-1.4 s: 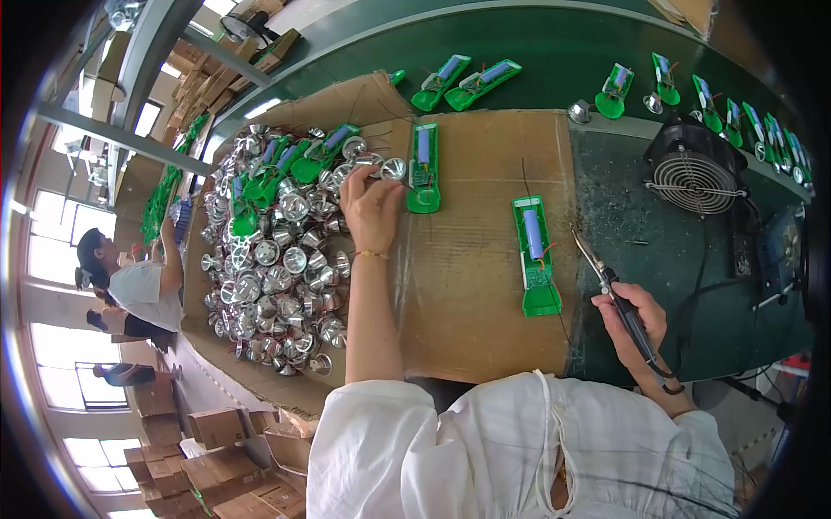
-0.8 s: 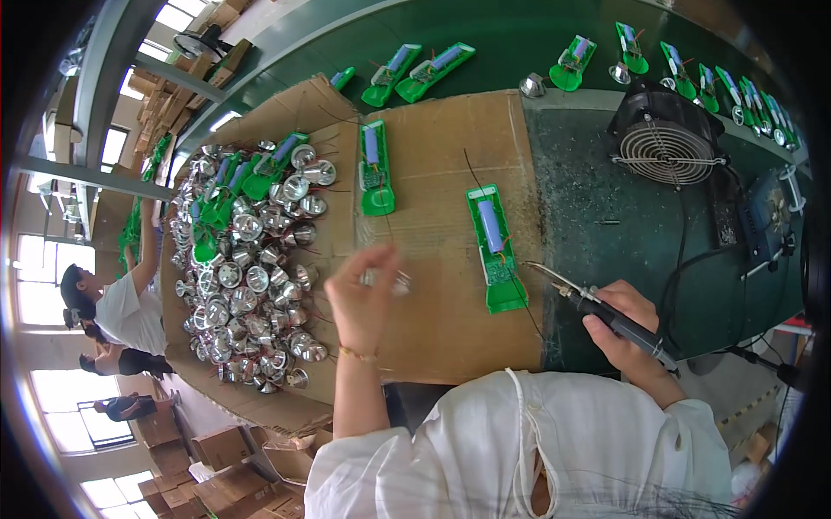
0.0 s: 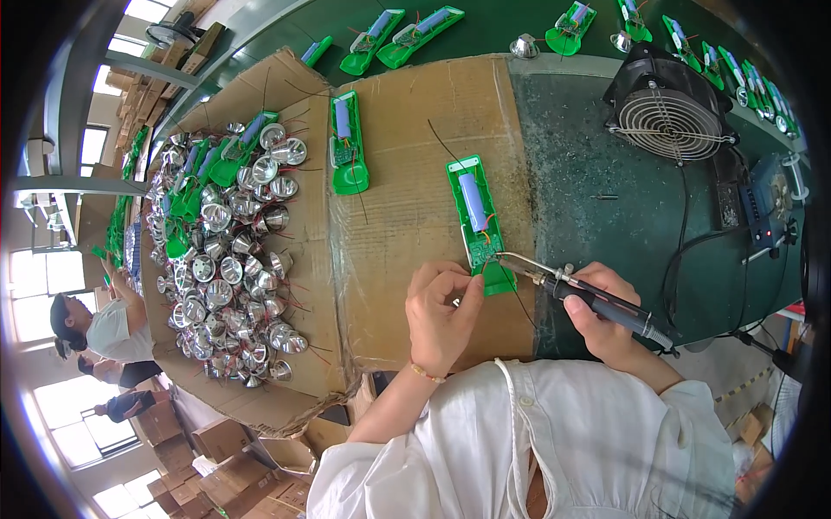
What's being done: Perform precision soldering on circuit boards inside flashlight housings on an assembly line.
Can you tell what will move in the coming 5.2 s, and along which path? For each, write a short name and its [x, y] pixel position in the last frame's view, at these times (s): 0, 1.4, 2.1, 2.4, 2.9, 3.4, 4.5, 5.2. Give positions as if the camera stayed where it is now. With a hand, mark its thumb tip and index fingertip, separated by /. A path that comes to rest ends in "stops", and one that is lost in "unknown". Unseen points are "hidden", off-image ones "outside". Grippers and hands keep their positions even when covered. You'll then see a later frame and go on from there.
soldering iron with solder feeder: [600, 302] [593, 290] [617, 278] [630, 268] [622, 261] [633, 249] [574, 290] [572, 282]
green flashlight housing with battery: [479, 224] [479, 224] [479, 224] [498, 117] [581, 8] stops
green flashlight housing with battery: [419, 36] [419, 36] [419, 36] [419, 36] [455, 24] [468, 216] stops
silver reflector cup with wires: [454, 302] [453, 293] [463, 311] [476, 199] [554, 21] stops
left hand: [478, 280]/[471, 284] [474, 267]/[468, 275] [460, 265]/[453, 268] [475, 162]/[471, 171] [448, 56]/[440, 16] [373, 193]/[337, 162] [447, 263]/[442, 264] [447, 256]/[438, 263]
right hand: [568, 298]/[574, 286] [561, 282]/[567, 273] [592, 265]/[596, 255] [601, 248]/[608, 245] [591, 249]/[597, 243] [610, 235]/[611, 231] [541, 282]/[551, 272] [535, 272]/[542, 264]

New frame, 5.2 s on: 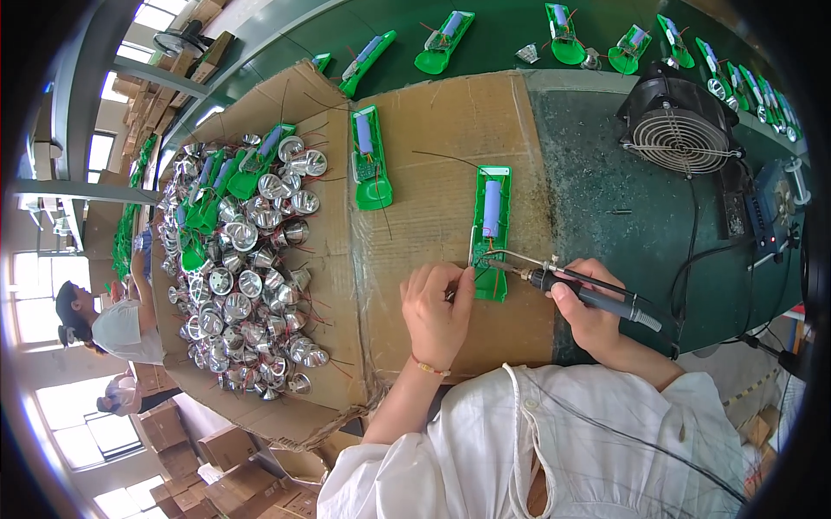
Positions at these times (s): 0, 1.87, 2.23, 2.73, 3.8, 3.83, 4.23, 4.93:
soldering iron with solder feeder: [590, 295] [622, 286] [634, 271] [637, 272] [609, 286] [607, 287] [597, 281] [615, 283]
green flashlight housing with battery: [491, 234] [491, 234] [536, 78] [565, 27] stops
green flashlight housing with battery: [444, 42] [444, 42] [444, 42] [483, 60] [493, 215] stops
silver reflector cup with wires: [451, 293] [457, 307] [523, 150] [557, 56] stops
silver reflector cup with wires: hidden hidden hidden hidden [444, 279] [450, 295] [478, 302] [479, 301]
left hand: [469, 271]/[461, 278] [463, 272]/[461, 272] [506, 116]/[499, 125] [493, 109]/[471, 105] [434, 247]/[436, 247] [443, 251]/[444, 251] [483, 255]/[477, 262] [481, 251]/[473, 261]
right hand: [555, 286]/[561, 278] [597, 274]/[600, 266] [609, 253]/[612, 250] [608, 253]/[611, 250] [576, 276]/[583, 264] [574, 276]/[581, 264] [562, 270]/[568, 263] [585, 268]/[588, 259]

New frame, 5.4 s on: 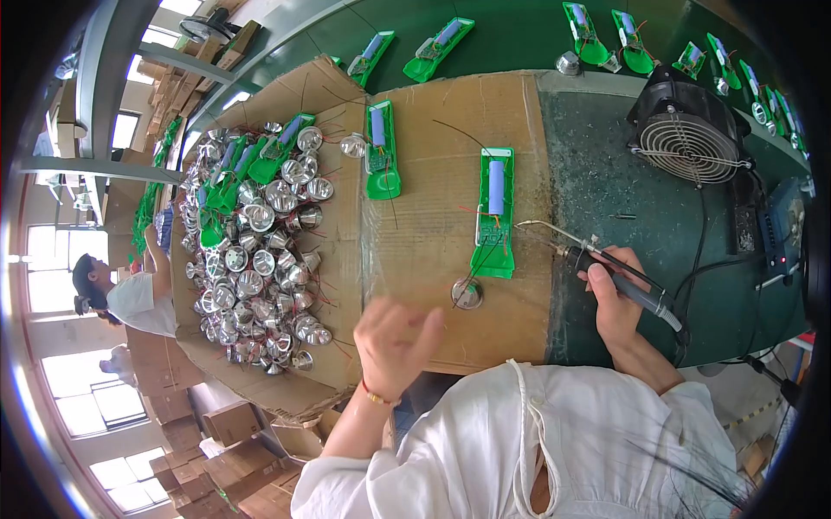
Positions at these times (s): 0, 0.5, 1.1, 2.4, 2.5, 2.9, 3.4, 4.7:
soldering iron with solder feeder: [623, 284] [606, 292] [600, 291] [611, 287] [617, 285] [624, 275] [620, 271] [608, 297]
green flashlight housing with battery: [495, 211] [495, 211] [495, 211] [495, 211] [495, 211] [500, 189] [552, 26] [552, 26]
green flashlight housing with battery: [439, 48] [439, 48] [439, 48] [439, 48] [439, 48] [439, 48] [476, 31] [493, 224]
silver reflector cup with wires: [466, 295] [466, 295] [466, 295] [466, 295] [466, 295] [494, 271] [533, 56] [533, 56]
silver reflector cup with wires: [352, 145] [352, 145] [352, 145] [352, 145] [352, 145] [352, 145] [352, 145] [453, 288]
left hand: [438, 309]/[426, 312] [481, 258]/[477, 254] [488, 256]/[483, 256] [486, 255]/[480, 257] [485, 255]/[479, 256] [477, 237]/[473, 247] [468, 72]/[452, 66] [479, 272]/[476, 269]
right hand: [591, 265]/[592, 259] [573, 280]/[582, 271] [565, 273]/[572, 269] [586, 269]/[590, 261] [591, 268]/[595, 261] [602, 256]/[605, 252] [594, 253]/[598, 250] [574, 287]/[585, 279]

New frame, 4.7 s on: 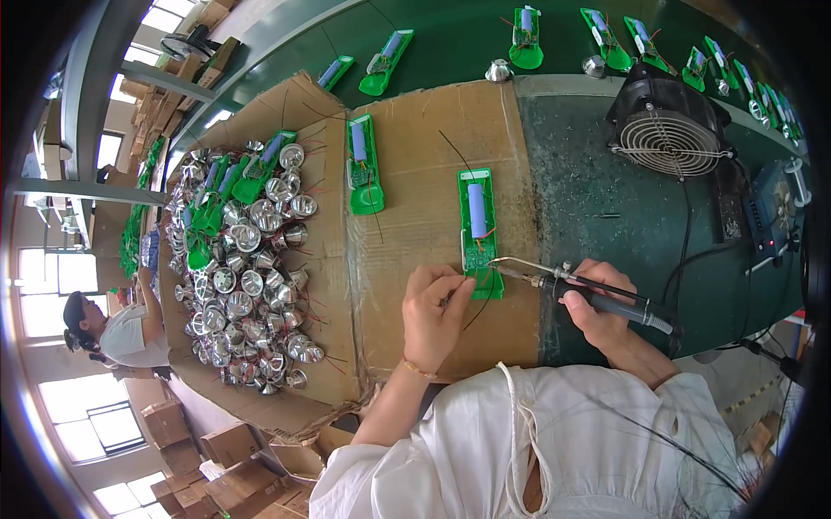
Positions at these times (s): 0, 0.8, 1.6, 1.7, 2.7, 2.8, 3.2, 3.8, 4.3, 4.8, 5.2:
soldering iron with solder feeder: [599, 300] [591, 301] [588, 301] [588, 301] [596, 295] [602, 294] [626, 279] [628, 273] [637, 273] [600, 301] [574, 305]
green flashlight housing with battery: [479, 234] [479, 234] [479, 234] [479, 234] [479, 234] [483, 234] [494, 210] [507, 38] stops
green flashlight housing with battery: [364, 165] [364, 165] [364, 165] [364, 165] [364, 165] [364, 165] [364, 165] [372, 172] [470, 242] stops
silver reflector cup with wires: [444, 300] hidden hidden hidden [452, 316] [457, 318] [494, 301] [475, 66] stops
left hand: [469, 283]/[466, 280] [476, 276]/[470, 275] [473, 273]/[467, 276] [474, 273]/[468, 276] [479, 270]/[470, 281] [476, 271]/[466, 282] [469, 262]/[464, 269] [392, 171]/[363, 134] [320, 196]/[303, 174] [434, 280]/[431, 279] [455, 282]/[452, 286]
right hand: [564, 292]/[575, 284] [558, 290]/[566, 283] [555, 291]/[563, 282] [555, 291]/[562, 281] [568, 284]/[574, 274] [575, 281]/[580, 271] [598, 260]/[603, 256] [598, 255]/[601, 253] [607, 248]/[607, 243] [566, 291]/[575, 280] [539, 296]/[547, 288]

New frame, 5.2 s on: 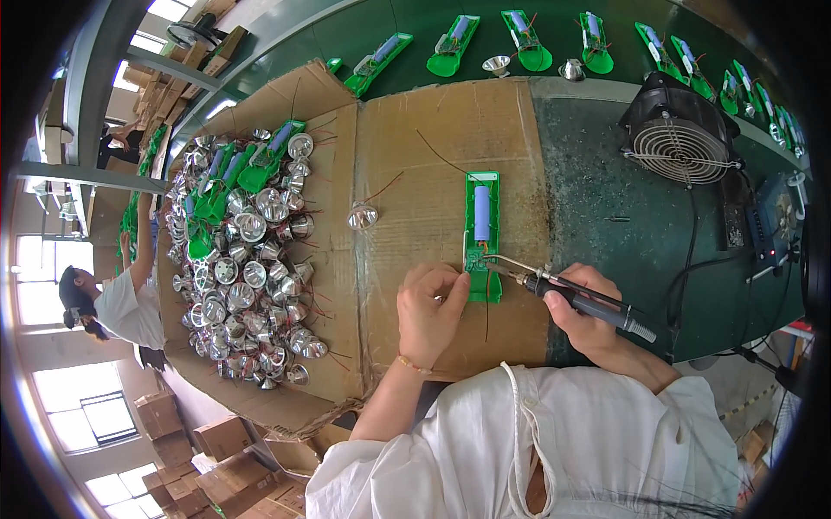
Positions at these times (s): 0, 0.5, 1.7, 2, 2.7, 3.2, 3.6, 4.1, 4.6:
soldering iron with solder feeder: [583, 302] [580, 300] [591, 302] [587, 304] [598, 298] [625, 280] [617, 275] stops
green flashlight housing with battery: [482, 236] [482, 236] [482, 236] [482, 236] [482, 236] [488, 212] [446, 41] [478, 30] [478, 30]
green flashlight housing with battery: [453, 45] [453, 45] [453, 45] [453, 45] [453, 45] [453, 45] [453, 45] [503, 77] [484, 202]
silver reflector cup with wires: [439, 300] [458, 314] [457, 304] [460, 307] [468, 315] [498, 289] [432, 87] [447, 68] [447, 68]
silver reflector cup with wires: [362, 217] [362, 217] [362, 217] [362, 217] [362, 217] [362, 217] [362, 217] [362, 217] [401, 245]
left hand: [463, 276]/[459, 281] [463, 274]/[458, 281] [457, 271]/[454, 268] [476, 276]/[470, 275] [476, 273]/[470, 275] [463, 259]/[460, 261] [414, 54]/[405, 58] [463, 110]/[458, 112] [383, 186]/[371, 183]
right hand: [549, 292]/[557, 284] [546, 289]/[553, 281] [559, 289]/[565, 281] [553, 294]/[561, 285] [568, 286]/[573, 278] [597, 258]/[603, 257] [588, 257]/[594, 256] stops

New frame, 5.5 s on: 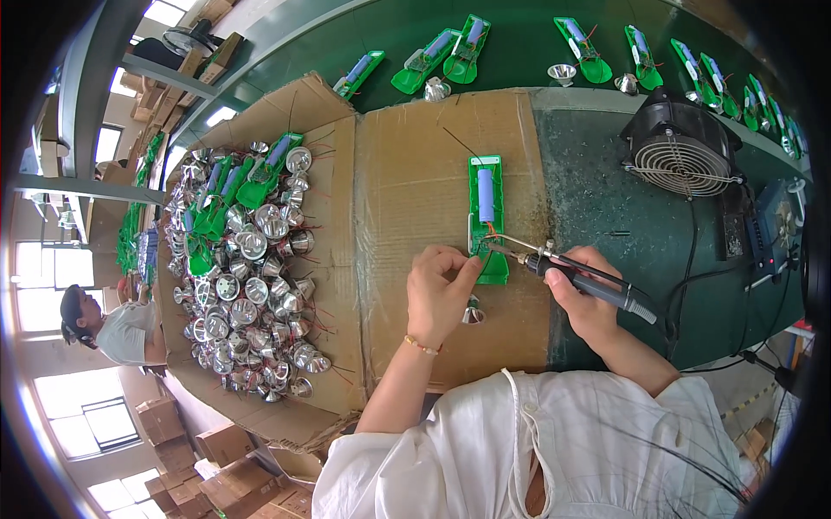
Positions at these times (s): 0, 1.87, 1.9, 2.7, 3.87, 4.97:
soldering iron with solder feeder: [592, 285] [621, 290] [621, 290] [629, 273] [631, 265] [603, 313]
green flashlight housing with battery: [487, 219] [487, 219] [487, 219] [477, 204] [509, 43] [509, 43]
green flashlight housing with battery: [425, 60] [425, 60] [425, 60] [425, 60] [450, 105] [486, 240]
silver reflector cup with wires: [473, 311] [472, 314] [472, 314] [469, 300] [481, 78] [481, 78]
left hand: [475, 261]/[469, 266] [481, 259]/[473, 262] [481, 259]/[473, 262] [483, 233]/[452, 253] [431, 124]/[420, 124] [476, 282]/[471, 283]
right hand: [550, 269]/[559, 266] [591, 270]/[591, 265] [592, 269]/[592, 264] [605, 252]/[603, 249] [605, 245]/[603, 245] [568, 306]/[576, 291]

